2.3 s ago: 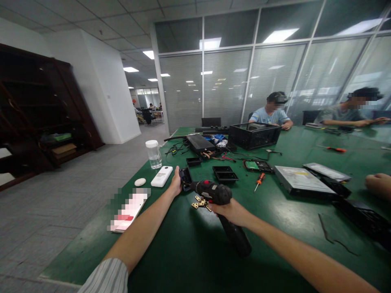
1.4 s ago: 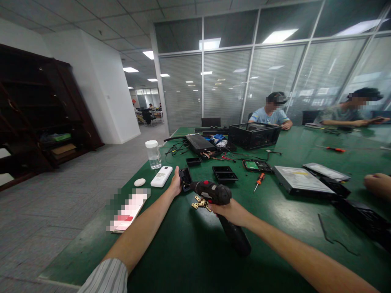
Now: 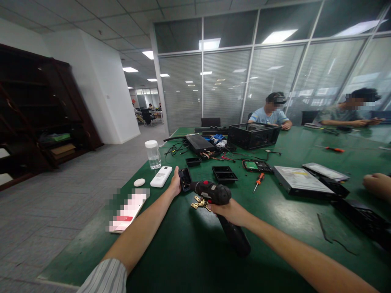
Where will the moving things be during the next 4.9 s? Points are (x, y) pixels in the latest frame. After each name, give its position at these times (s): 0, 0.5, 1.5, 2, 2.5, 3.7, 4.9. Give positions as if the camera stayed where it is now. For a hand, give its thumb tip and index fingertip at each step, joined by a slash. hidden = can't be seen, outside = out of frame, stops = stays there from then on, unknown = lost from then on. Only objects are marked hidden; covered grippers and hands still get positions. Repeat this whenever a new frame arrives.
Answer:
black cordless drill: (220, 199) (220, 199) (220, 204) (225, 200) (258, 208) stops
left hand: (177, 167)/(186, 172) (177, 167)/(186, 172) (173, 168)/(185, 173) (172, 167)/(184, 172) (185, 170)/(184, 175) (201, 175)/(203, 176) (192, 197)/(191, 194)
right hand: (208, 207)/(205, 201) (208, 207)/(205, 202) (210, 212)/(203, 197) (211, 207)/(211, 208) (254, 209)/(243, 201) (261, 213)/(243, 211) (260, 212)/(244, 210)

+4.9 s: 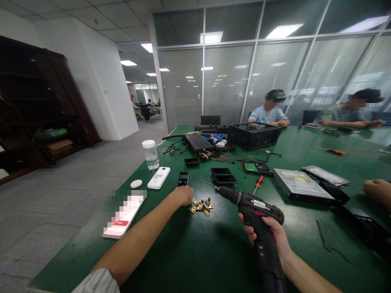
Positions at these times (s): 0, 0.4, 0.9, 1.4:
black cordless drill: (258, 217) (256, 218) (251, 220) (250, 222)
small black plastic box: (183, 181) (183, 182) (183, 166) (183, 164)
left hand: (190, 200)/(189, 197) (183, 178)/(179, 184) (180, 160)/(179, 165) (183, 157)/(187, 156)
right hand: (259, 219)/(243, 216) (258, 218)/(242, 217) (245, 212)/(237, 214) (252, 225)/(251, 231)

